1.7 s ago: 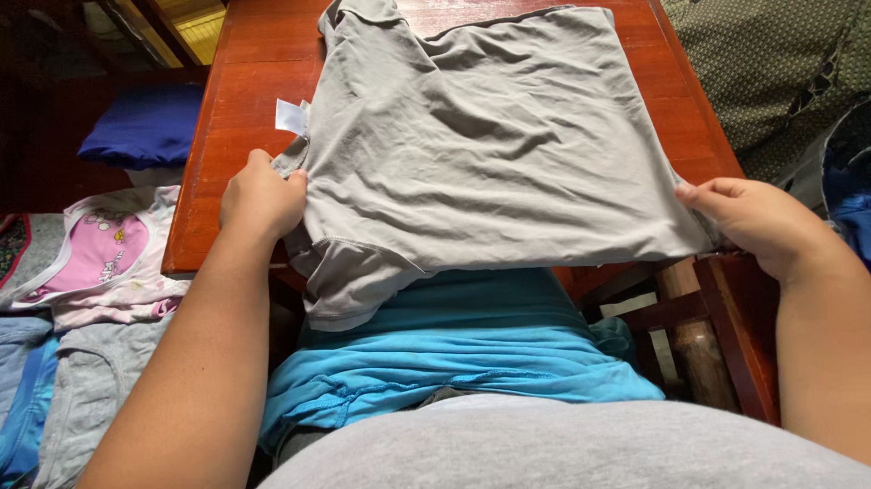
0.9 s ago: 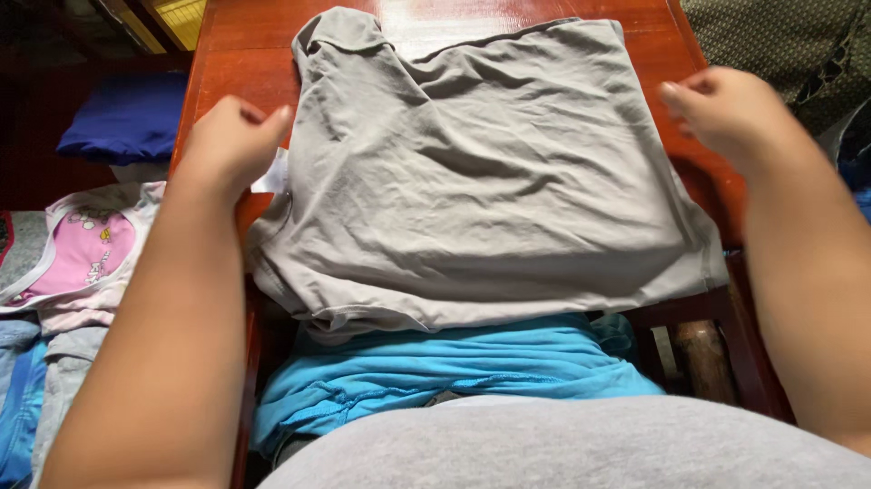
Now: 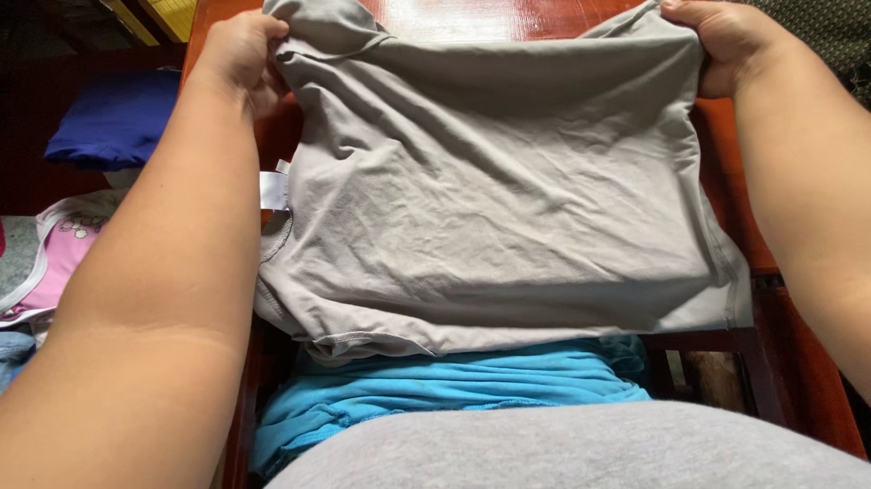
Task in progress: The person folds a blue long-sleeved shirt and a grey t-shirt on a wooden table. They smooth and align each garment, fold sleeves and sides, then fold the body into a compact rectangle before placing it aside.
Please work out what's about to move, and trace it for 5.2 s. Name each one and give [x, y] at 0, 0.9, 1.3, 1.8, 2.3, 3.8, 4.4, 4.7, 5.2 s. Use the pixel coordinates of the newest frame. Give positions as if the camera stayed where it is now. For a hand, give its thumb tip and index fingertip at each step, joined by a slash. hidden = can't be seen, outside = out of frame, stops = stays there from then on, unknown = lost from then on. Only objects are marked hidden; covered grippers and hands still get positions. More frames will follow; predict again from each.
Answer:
grey t-shirt: [493, 190] [523, 193] [523, 194] [526, 188] [529, 189] [555, 185] [554, 189] [556, 188] [501, 200]
left hand: [285, 19]/[300, 16] [382, 172]/[373, 155] [374, 171]/[372, 164] [361, 187]/[364, 172] [379, 170]/[370, 164] [379, 180]/[372, 170] [390, 192]/[397, 201] [376, 201]/[394, 191] [330, 92]/[344, 93]
right hand: [670, 5]/[651, 24] [411, 178]/[419, 153] [394, 190]/[412, 160] [428, 145]/[424, 136] [426, 181]/[419, 135] [463, 156]/[453, 146] [466, 174]/[457, 162] [468, 172]/[463, 155] [451, 89]/[441, 81]

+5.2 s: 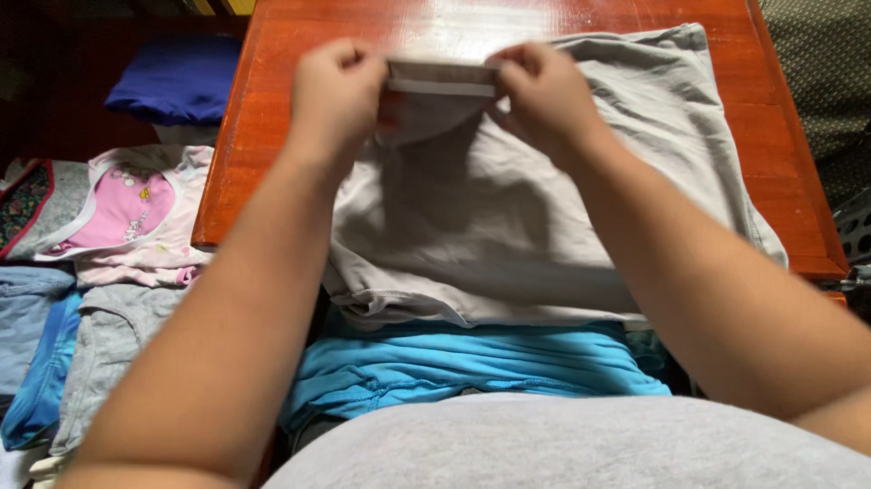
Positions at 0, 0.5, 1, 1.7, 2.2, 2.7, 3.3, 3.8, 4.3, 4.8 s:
grey t-shirt: [531, 190] [521, 180] [528, 177] [537, 161] [537, 141] [529, 102] [528, 109] stops
left hand: [377, 61]/[389, 65] [380, 49]/[358, 35] [383, 42]/[359, 9] [381, 14]/outside [453, 160]/[419, 111] [430, 117]/[417, 81] [350, 193]/[340, 200] [342, 169]/[325, 179] [355, 173]/[336, 175] [346, 169]/[323, 171]
right hand: [496, 69]/[486, 61] [657, 50]/[680, 20] [682, 40]/[711, 27] [722, 33]/outside [676, 148]/[714, 118] [652, 114]/[682, 83] [409, 246]/[417, 218] [394, 246]/[403, 226] [412, 234]/[415, 229] [443, 247]/[446, 239]

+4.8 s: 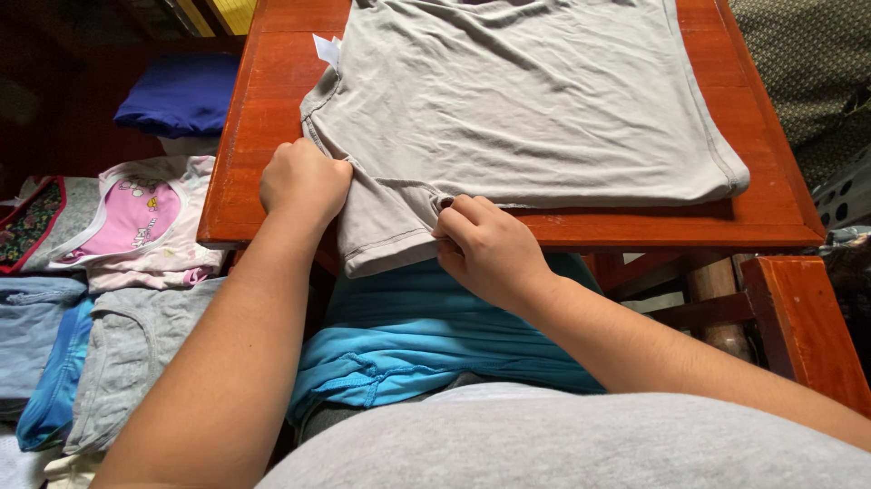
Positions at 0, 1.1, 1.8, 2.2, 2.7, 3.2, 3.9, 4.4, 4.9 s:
grey t-shirt: [517, 98] [518, 95] [515, 97] [510, 100] [510, 100] [512, 98] [495, 104] [507, 111] [514, 112]
left hand: [336, 165]/[313, 168] [340, 159]/[317, 165] [313, 149]/[309, 170] [293, 155]/[277, 155] [301, 155]/[284, 142] [445, 207]/[422, 154] [350, 256]/[374, 192] [322, 233]/[327, 215] [305, 51]/[279, 51]
right hand: [437, 243]/[440, 234] [381, 255]/[355, 224] [375, 240]/[354, 223] [379, 259]/[341, 241] [415, 238]/[394, 214] [488, 215]/[476, 198] [716, 205]/[704, 186] [761, 186]/[747, 187] [726, 93]/[738, 78]

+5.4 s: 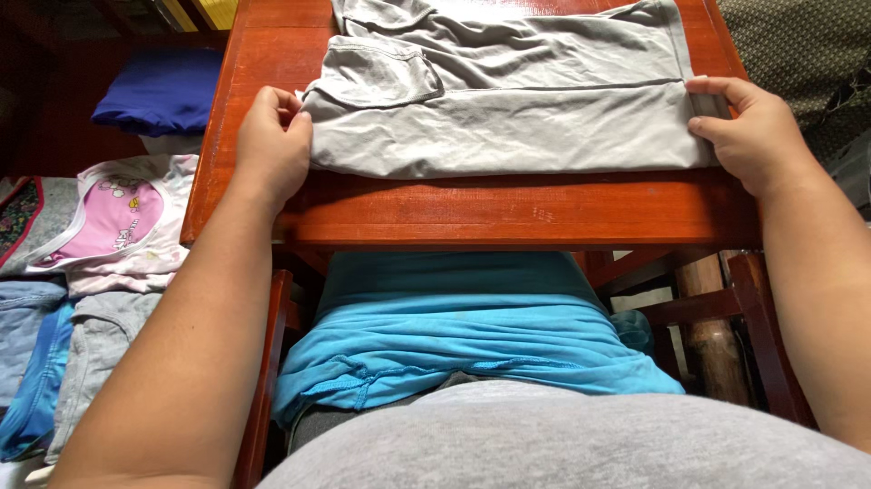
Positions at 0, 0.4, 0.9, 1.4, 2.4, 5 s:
grey t-shirt: [504, 98] [516, 145] [520, 185] [531, 120] [535, 150] [531, 135]
left hand: [308, 114]/[299, 110] [306, 204]/[293, 150] [365, 144]/[347, 112] [358, 123]/[322, 95] [309, 171]/[313, 155] unknown
right hand: [687, 126]/[688, 89] [720, 177]/[717, 135] [462, 118]/[461, 92] [405, 131]/[407, 99] [436, 181]/[418, 160] [675, 29]/[682, 35]

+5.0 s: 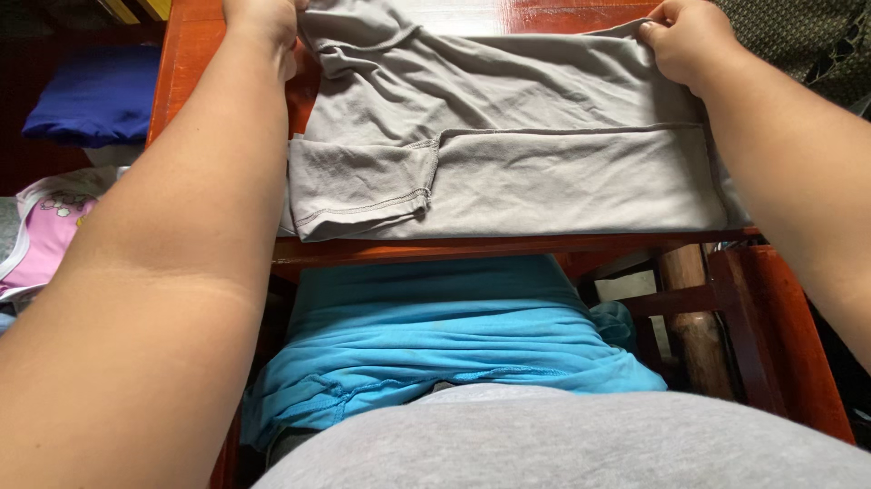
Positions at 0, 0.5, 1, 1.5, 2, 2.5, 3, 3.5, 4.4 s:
grey t-shirt: [506, 139] [494, 139] [500, 169] [481, 171] [479, 164] [505, 165] stops
right hand: [639, 28]/[647, 33] [724, 83]/[713, 75] [537, 178]/[544, 140] [422, 26]/[418, 25] unknown

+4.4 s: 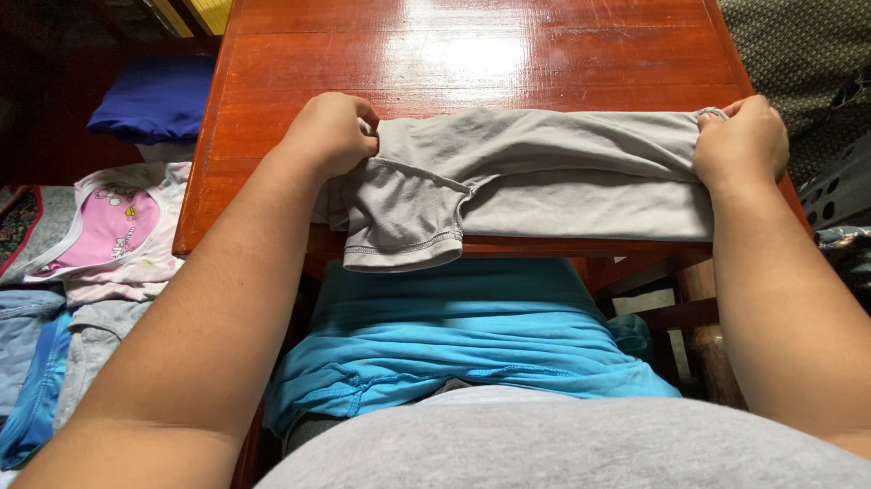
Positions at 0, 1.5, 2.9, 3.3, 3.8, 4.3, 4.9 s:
left hand: [374, 145]/[374, 127] [368, 133]/[365, 122] [324, 87]/[314, 84] [354, 111]/[336, 123] [366, 122]/[342, 125] [357, 119]/[341, 114] [320, 113]/[318, 118]
right hand: [705, 116]/[728, 120] [706, 118]/[724, 122] [695, 105]/[730, 93] [416, 253]/[404, 208] [416, 221]/[418, 210] [426, 209]/[429, 197] [427, 239]/[426, 228]

